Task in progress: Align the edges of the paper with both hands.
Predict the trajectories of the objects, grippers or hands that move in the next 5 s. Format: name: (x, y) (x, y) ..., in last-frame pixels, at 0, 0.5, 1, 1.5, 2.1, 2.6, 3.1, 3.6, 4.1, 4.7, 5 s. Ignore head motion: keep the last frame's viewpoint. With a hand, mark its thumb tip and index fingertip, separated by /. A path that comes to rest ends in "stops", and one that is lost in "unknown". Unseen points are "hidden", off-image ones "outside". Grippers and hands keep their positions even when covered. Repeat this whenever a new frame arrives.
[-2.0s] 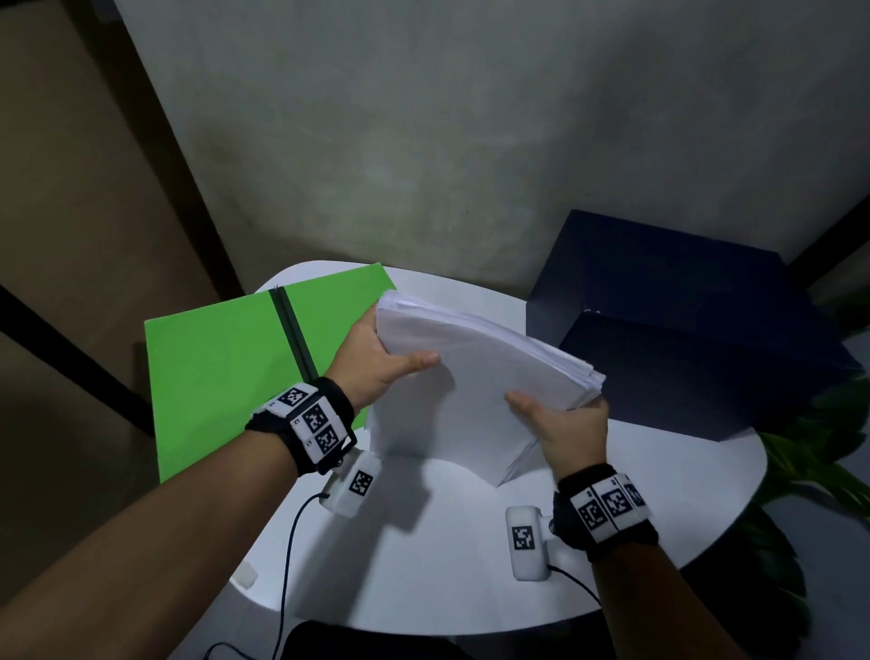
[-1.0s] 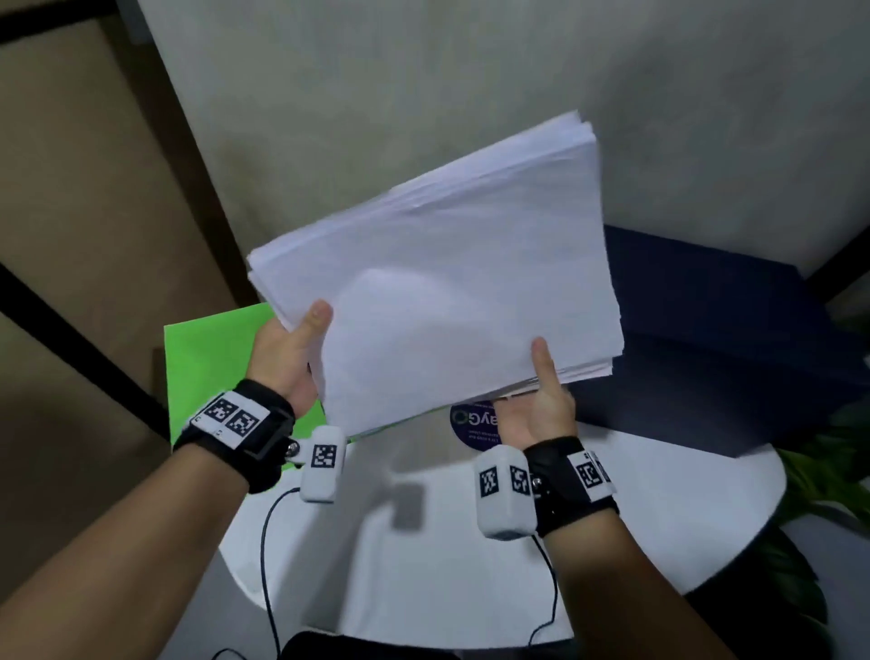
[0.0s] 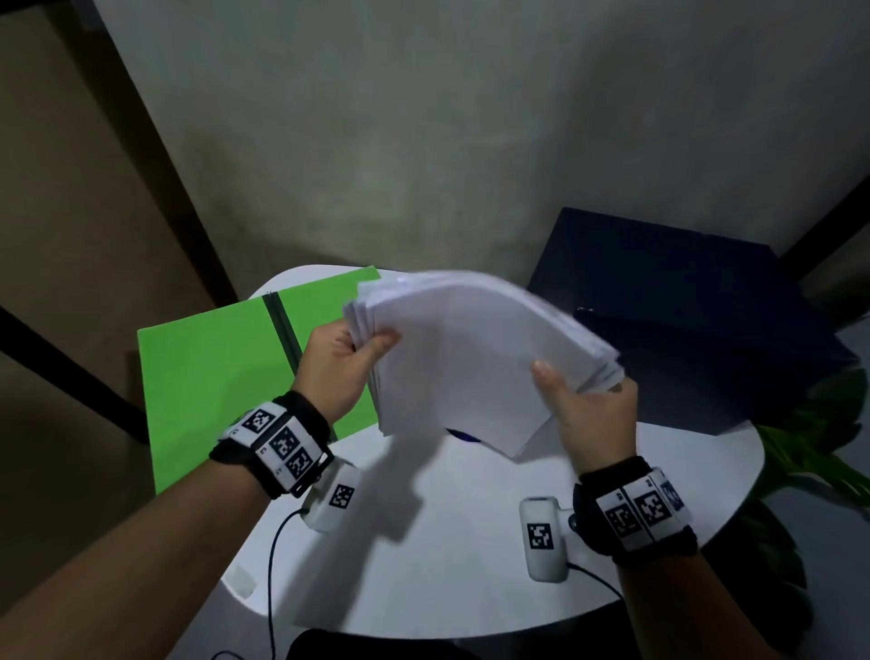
stack of white paper: (473, 361) (468, 389) (467, 389) (477, 387) (475, 383) (473, 381) (470, 390) (468, 399) (463, 394) (470, 399) (473, 398)
left hand: (389, 329)/(390, 329) (413, 313)/(399, 303) (413, 294)/(409, 298) (427, 293)/(427, 292) (410, 284)/(417, 284) (408, 273)/(410, 259) (435, 363)/(414, 320) (424, 345)/(403, 327) (411, 327)/(396, 311) (442, 357)/(421, 328) (444, 366)/(393, 313)
right hand: (537, 365)/(551, 348) (558, 342)/(558, 343) (572, 342)/(578, 349) (541, 362)/(581, 339) (562, 349)/(564, 343) (550, 347)/(589, 337) (516, 387)/(551, 349) (539, 354)/(552, 352) (511, 386)/(544, 352) (508, 380)/(535, 356) (509, 384)/(529, 367)

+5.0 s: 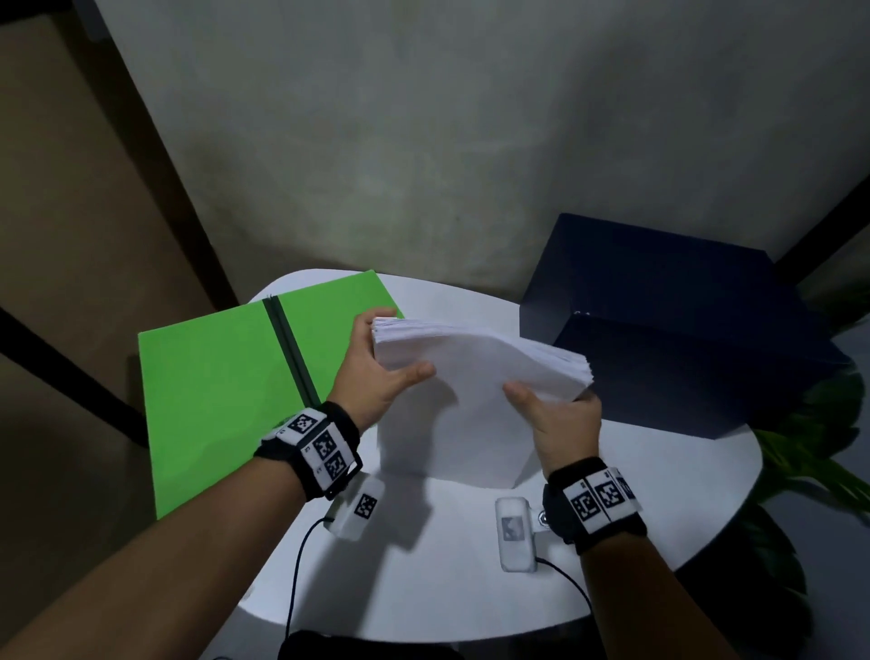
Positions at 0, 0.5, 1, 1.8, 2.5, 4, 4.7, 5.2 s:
stack of white paper: (470, 400) (467, 364) (469, 369) (457, 426) (459, 428) (467, 407) stops
left hand: (442, 369)/(391, 316) (398, 317)/(397, 319) (363, 355)/(353, 340) (360, 367)/(365, 367) (393, 379)/(386, 351) (420, 398)/(398, 357) (399, 309)/(413, 309) (427, 333)/(409, 306)
right hand: (506, 386)/(526, 370) (539, 375)/(632, 362) (547, 405)/(567, 391) (563, 420)/(559, 419) (542, 423)/(542, 409) (504, 420)/(528, 398) (560, 375)/(556, 364) (514, 402)/(563, 365)

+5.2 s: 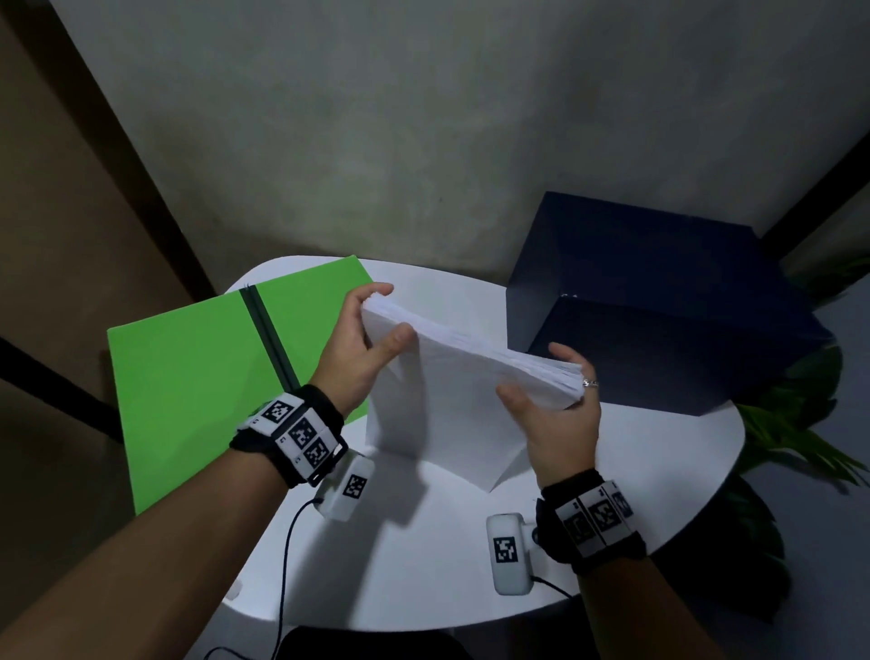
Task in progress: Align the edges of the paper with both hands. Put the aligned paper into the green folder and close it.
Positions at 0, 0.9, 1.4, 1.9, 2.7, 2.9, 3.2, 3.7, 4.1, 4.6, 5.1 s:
stack of white paper: (457, 393) (448, 373) (464, 366) (448, 411) (470, 390) (489, 357) (466, 390) (462, 384) (447, 358) (406, 417) (406, 379)
green folder: (252, 365) (252, 365) (252, 365) (252, 365) (252, 365) (252, 365) (252, 365) (252, 365) (252, 365) (252, 365) (232, 372)
left hand: (409, 324)/(390, 295) (456, 319)/(438, 316) (352, 347)/(348, 328) (351, 361)/(355, 363) (441, 372)/(421, 365) (414, 363)/(414, 344) (415, 398)/(396, 359) (403, 325)/(390, 315) (380, 322)/(368, 312) (336, 383)/(335, 388) (186, 435)/(107, 422)
right hand: (501, 391)/(551, 352) (475, 342)/(501, 333) (547, 388)/(561, 380) (545, 405)/(547, 404) (540, 370)/(611, 330) (525, 367)/(562, 343) (499, 397)/(524, 377) (488, 403)/(508, 380) (472, 386)/(497, 367) (444, 389)/(449, 372) (440, 355)/(444, 337)

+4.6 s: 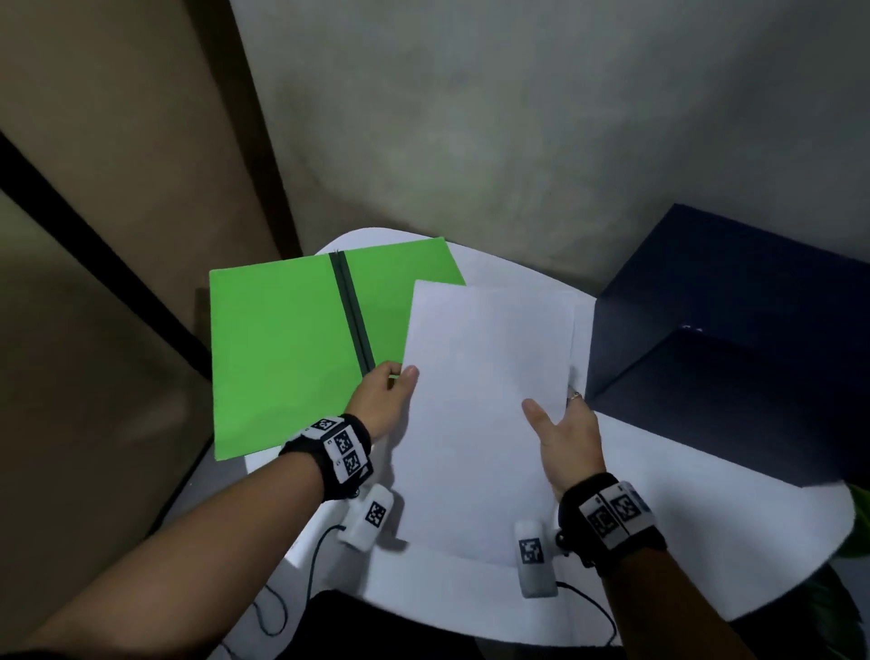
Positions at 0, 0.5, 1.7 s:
stack of white paper: (483, 419) (491, 380) (450, 445)
green folder: (333, 337) (320, 336) (383, 393)
left hand: (418, 369)/(414, 372) (266, 384)/(202, 358) (320, 340)/(333, 299)
right hand: (530, 400)/(538, 383) (534, 364)/(541, 345) (504, 432)/(531, 441)

